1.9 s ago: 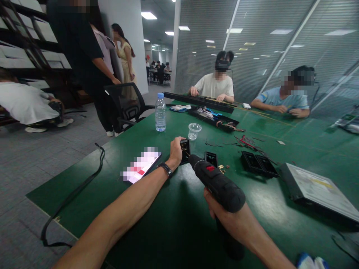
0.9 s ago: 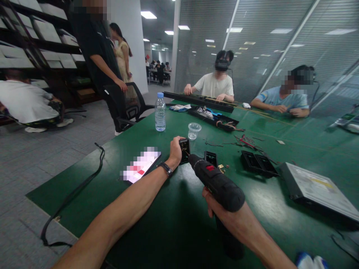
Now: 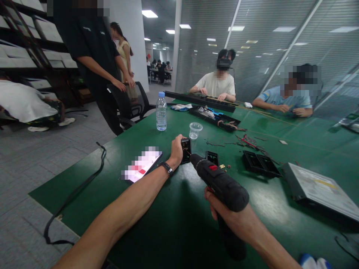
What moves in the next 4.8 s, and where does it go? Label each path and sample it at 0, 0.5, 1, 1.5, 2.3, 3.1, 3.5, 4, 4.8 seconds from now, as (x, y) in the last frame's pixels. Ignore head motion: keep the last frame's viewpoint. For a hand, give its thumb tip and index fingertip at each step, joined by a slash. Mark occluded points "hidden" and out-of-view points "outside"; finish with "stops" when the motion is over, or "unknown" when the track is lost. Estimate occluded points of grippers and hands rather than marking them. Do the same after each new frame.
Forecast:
right hand: (203, 196)/(209, 198) (202, 194)/(209, 199) (202, 194)/(210, 200) (202, 194)/(210, 201) (203, 195)/(211, 201) (204, 193)/(209, 198) (204, 194)/(211, 201) stops

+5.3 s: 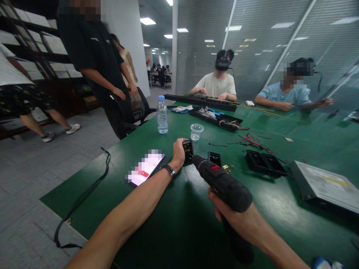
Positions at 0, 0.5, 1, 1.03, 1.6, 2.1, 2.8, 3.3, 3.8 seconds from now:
right hand: (207, 196)/(211, 199) (207, 195)/(216, 206) (208, 196)/(213, 199) (208, 196)/(213, 199) (208, 196)/(212, 198) (208, 196)/(212, 198) (208, 197)/(216, 206) (207, 197)/(214, 202) (208, 197)/(216, 206)

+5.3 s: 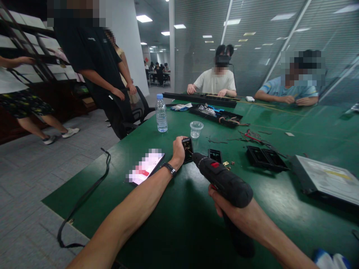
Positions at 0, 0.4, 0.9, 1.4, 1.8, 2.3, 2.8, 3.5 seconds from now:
right hand: (208, 192)/(212, 195) (209, 190)/(211, 196) (208, 189)/(215, 197) (208, 192)/(215, 200) (208, 193)/(219, 207) (208, 192)/(213, 197) stops

